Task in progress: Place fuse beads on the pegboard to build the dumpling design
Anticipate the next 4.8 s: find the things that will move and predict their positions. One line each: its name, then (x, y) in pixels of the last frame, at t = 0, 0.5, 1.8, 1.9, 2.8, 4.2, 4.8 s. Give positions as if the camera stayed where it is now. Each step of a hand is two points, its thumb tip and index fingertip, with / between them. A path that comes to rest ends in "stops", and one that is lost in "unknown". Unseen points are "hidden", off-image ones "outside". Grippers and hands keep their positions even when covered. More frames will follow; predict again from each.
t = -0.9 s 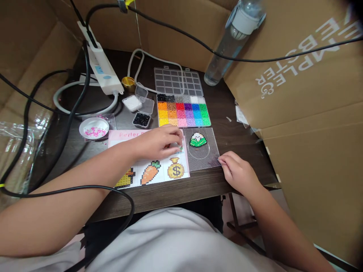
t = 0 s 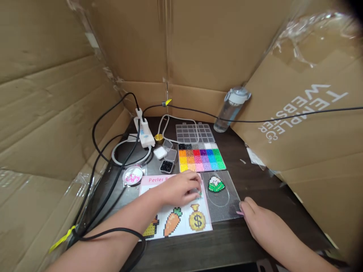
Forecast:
pink tweezers: (240, 213) (236, 211) (239, 189) (245, 199) (242, 215) (245, 217) (234, 175)
right hand: (253, 211)/(247, 216) (256, 212)/(244, 213) (240, 188)/(240, 196) (249, 201)/(243, 206) (251, 212)/(253, 218) (248, 211)/(252, 214) (236, 178)/(235, 181)

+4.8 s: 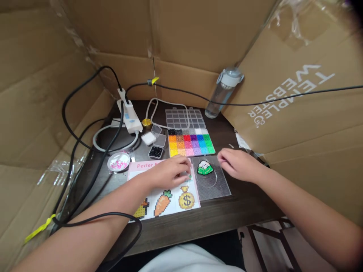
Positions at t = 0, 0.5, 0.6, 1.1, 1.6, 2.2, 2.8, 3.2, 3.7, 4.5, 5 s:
pink tweezers: (221, 159) (210, 145) (214, 140) (226, 141) (217, 135) (201, 133) (194, 136) stops
left hand: (187, 178)/(190, 178) (188, 190)/(189, 177) (189, 189)/(189, 177) (192, 188)/(189, 176) stops
right hand: (223, 162)/(222, 164) (210, 145)/(211, 150) (211, 141)/(214, 148) (236, 127)/(223, 134) (220, 132)/(216, 132) (195, 131)/(192, 133) (189, 134)/(187, 135) stops

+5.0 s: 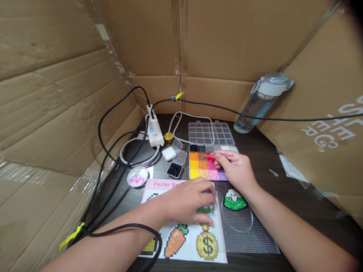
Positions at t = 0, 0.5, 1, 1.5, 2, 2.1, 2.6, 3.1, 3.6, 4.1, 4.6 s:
pink tweezers: (221, 156) (221, 156) (231, 153) (277, 210) (274, 226) (274, 226) (274, 226) (275, 227) (270, 169) (219, 155) (218, 155)
left hand: (217, 230)/(213, 209) (218, 231)/(213, 209) (218, 231)/(214, 209) (216, 222)/(215, 208) (216, 221)/(215, 207) (216, 221)/(215, 207) (216, 221)/(215, 207) (217, 222)/(215, 208) (215, 231)/(214, 210) stops
right hand: (213, 153)/(212, 153) (214, 154)/(212, 154) (223, 151)/(221, 150) (282, 211)/(279, 207) (271, 224)/(265, 220) (271, 224)/(265, 219) (270, 224)/(264, 219) (272, 225)/(267, 218) (274, 169)/(267, 164) (215, 153)/(213, 155) (213, 152)/(212, 153)

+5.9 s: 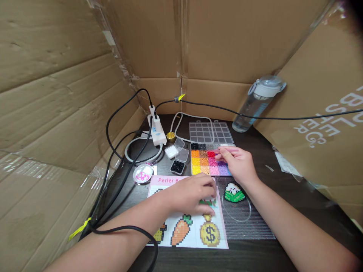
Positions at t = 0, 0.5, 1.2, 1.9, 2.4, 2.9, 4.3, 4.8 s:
pink tweezers: (224, 152) (223, 153) (223, 153) (222, 153) (222, 153) (222, 153) (277, 209) (275, 213)
right hand: (220, 148)/(217, 149) (218, 149)/(217, 150) (218, 149)/(216, 152) (218, 150)/(216, 152) (218, 150)/(217, 151) (218, 150)/(216, 152) (279, 207)/(274, 204) (268, 210)/(262, 206)

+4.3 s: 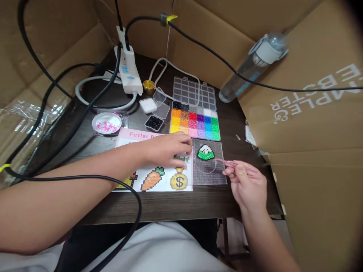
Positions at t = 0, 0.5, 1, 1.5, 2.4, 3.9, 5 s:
pink tweezers: (235, 165) (231, 168) (230, 169) (229, 170) (246, 159) (258, 151) (212, 110)
right hand: (237, 163)/(233, 162) (227, 166)/(223, 164) (225, 166)/(222, 164) (225, 167)/(221, 164) (253, 158)/(250, 160) (254, 160)/(254, 158) (204, 109)/(211, 119)

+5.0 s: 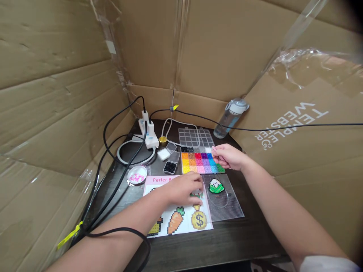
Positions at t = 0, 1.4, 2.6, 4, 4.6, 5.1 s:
pink tweezers: (214, 150) (218, 147) (220, 152) (204, 154) stops
right hand: (208, 151)/(216, 157) (220, 145)/(219, 144) (218, 150)/(215, 151) (202, 153)/(200, 154) stops

